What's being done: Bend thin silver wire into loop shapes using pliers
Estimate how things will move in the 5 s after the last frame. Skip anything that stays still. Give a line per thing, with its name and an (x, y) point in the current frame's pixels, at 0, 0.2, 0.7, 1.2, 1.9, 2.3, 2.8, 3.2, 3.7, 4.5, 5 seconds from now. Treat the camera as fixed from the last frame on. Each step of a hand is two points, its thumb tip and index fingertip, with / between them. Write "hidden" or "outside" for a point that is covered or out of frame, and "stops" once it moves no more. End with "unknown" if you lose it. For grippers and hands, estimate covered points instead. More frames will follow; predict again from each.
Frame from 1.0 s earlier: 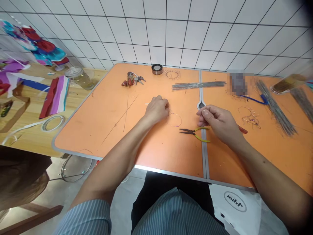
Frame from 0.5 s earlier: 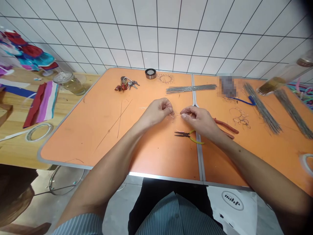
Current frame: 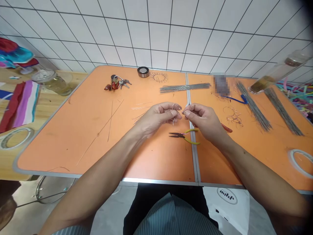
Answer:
thin silver wire loop: (176, 114) (178, 116) (179, 118) (179, 118) (179, 117) (179, 117) (179, 117) (179, 116) (178, 118) (177, 122) (176, 123)
left hand: (179, 111)/(180, 110) (181, 112)/(181, 111) (183, 117)/(180, 117) (183, 115)/(178, 117) (182, 114)/(177, 117) (183, 115)/(177, 117) (179, 114)/(177, 115) (181, 111)/(177, 116) (179, 115)/(176, 118) (182, 114)/(177, 118) (179, 108)/(177, 114)
right hand: (184, 112)/(185, 116) (185, 113)/(185, 118) (184, 114)/(185, 119) (183, 115)/(183, 119) (182, 115)/(183, 118) (181, 114)/(181, 117) (183, 115)/(181, 117) (183, 116)/(184, 117) stops

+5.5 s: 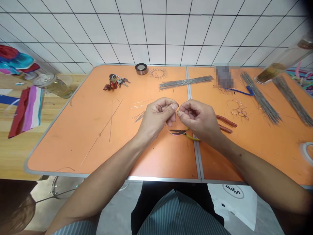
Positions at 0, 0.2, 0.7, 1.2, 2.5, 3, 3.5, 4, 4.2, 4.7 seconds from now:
thin silver wire loop: (177, 115) (176, 107) (177, 107) (178, 108) (178, 108) (179, 108) (177, 107) (177, 107) (177, 108) (178, 116)
left hand: (181, 104)/(177, 109) (179, 106)/(176, 108) (179, 108)/(177, 112) (181, 110)/(178, 114) (179, 108)/(177, 112) (180, 109)/(178, 113) (177, 109)/(177, 113) (180, 108)/(178, 112) (180, 110)/(178, 112) (173, 109)/(171, 109)
right hand: (180, 114)/(182, 117) (183, 110)/(185, 112) (181, 110)/(184, 112) (181, 114)/(183, 115) (183, 113)/(184, 113) (183, 114)/(184, 114) (182, 112)/(183, 114) (181, 111)/(183, 112) (180, 112)/(182, 113) (192, 97)/(192, 101)

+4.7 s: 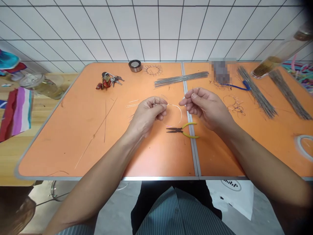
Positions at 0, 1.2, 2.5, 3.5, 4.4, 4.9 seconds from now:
thin silver wire loop: (173, 114) (178, 117) (179, 130) (179, 135) (165, 110) (161, 108)
left hand: (168, 107)/(166, 107) (176, 112)/(176, 113) (182, 116)/(180, 120) (184, 119)/(182, 124) (158, 94)/(157, 99) (154, 88)/(154, 94)
right hand: (186, 93)/(187, 98) (187, 99)/(185, 98) (183, 99)/(185, 98) (178, 107)/(176, 103) (212, 119)/(215, 115) (215, 113)/(213, 117)

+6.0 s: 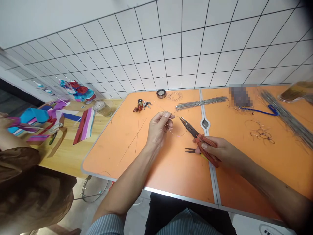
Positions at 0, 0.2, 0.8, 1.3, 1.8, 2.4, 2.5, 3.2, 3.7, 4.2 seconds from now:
red-handled long-nose pliers: (199, 138) (198, 132) (196, 135) (195, 133) (195, 134) stops
right hand: (199, 144)/(196, 149) (200, 138)/(192, 139) (198, 140)/(197, 130) (199, 140)/(198, 127) (198, 139)/(198, 127) (198, 139)/(200, 133) (197, 138)/(199, 134) (199, 138)/(201, 130) (197, 138)/(200, 133) (197, 138)/(201, 137)

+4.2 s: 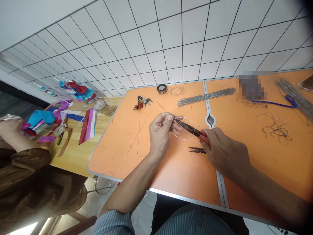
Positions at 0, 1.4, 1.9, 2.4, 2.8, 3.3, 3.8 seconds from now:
right hand: (201, 138)/(205, 135) (201, 140)/(205, 142) (201, 142)/(203, 146) (200, 143)/(200, 146) (198, 142)/(204, 150) (198, 143)/(199, 147) (200, 140)/(198, 139)

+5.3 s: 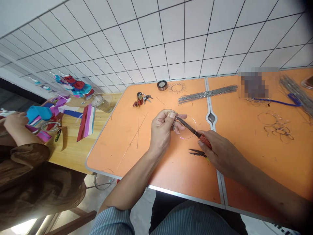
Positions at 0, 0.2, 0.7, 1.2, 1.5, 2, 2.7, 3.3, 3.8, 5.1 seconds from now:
thin silver wire loop: (186, 128) (186, 128) (186, 125) (187, 126) (187, 125) (188, 125) (186, 123) (189, 124) (197, 138) (194, 140)
red-handled long-nose pliers: (201, 136) (200, 137) (201, 137) (201, 137) (199, 138) (199, 138) (199, 138) (215, 123) (215, 124) (208, 127)
left hand: (176, 110)/(176, 118) (177, 110)/(176, 117) (178, 112)/(177, 117) (178, 113)/(175, 117) (177, 112)/(175, 117) (177, 113)/(175, 117) (175, 111)/(174, 115) (179, 113)/(176, 116) (199, 128)/(195, 132) (190, 124)/(187, 125)
right hand: (200, 140)/(196, 139) (199, 141)/(195, 138) (200, 140)/(198, 143) (200, 140)/(198, 141) (197, 143)/(207, 151) (196, 145)/(198, 150) (196, 144)/(206, 152) (208, 125)/(202, 132) (200, 133)/(206, 130) (199, 139)/(203, 135)

